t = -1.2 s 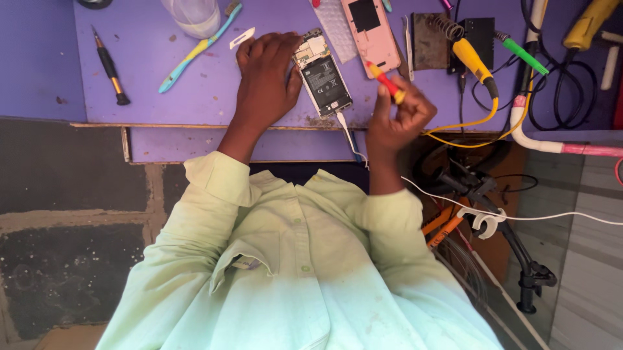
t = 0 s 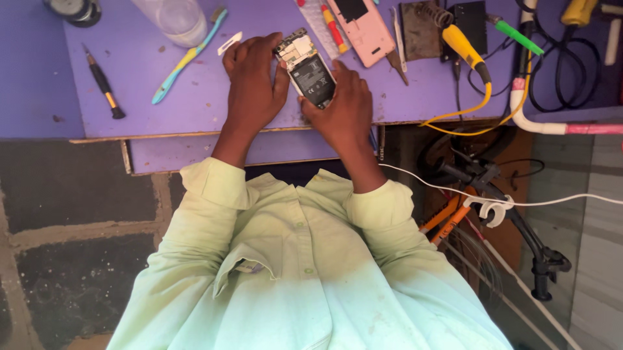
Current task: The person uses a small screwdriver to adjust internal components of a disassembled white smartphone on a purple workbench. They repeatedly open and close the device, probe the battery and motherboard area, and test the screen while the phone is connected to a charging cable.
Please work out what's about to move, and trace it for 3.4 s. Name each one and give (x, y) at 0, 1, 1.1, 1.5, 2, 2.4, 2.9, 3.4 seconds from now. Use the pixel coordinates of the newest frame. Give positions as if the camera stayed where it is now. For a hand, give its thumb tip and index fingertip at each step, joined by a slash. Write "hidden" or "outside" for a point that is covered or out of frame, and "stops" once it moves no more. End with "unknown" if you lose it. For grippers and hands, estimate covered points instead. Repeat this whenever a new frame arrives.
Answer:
white smartphone: (307, 68) (347, 100) (348, 109) (355, 140) (346, 104) (336, 82) (332, 63) (327, 53)
white charging cable: (438, 187) (442, 189) (441, 190) (440, 211) (442, 207) (442, 197) (441, 178) (472, 180)
left hand: (283, 66)/(278, 34) (337, 102)/(333, 103) (338, 109)/(334, 112) (341, 141)/(337, 141) (337, 116)/(345, 115) (342, 104)/(335, 89) (343, 91)/(339, 70) (333, 76)/(332, 59)
right hand: (303, 100)/(336, 58) (381, 116)/(347, 105) (370, 131)/(347, 112) (372, 165)/(353, 143) (371, 166)/(363, 131) (354, 151)/(348, 147) (348, 140)/(343, 139) (422, 177)/(392, 167)

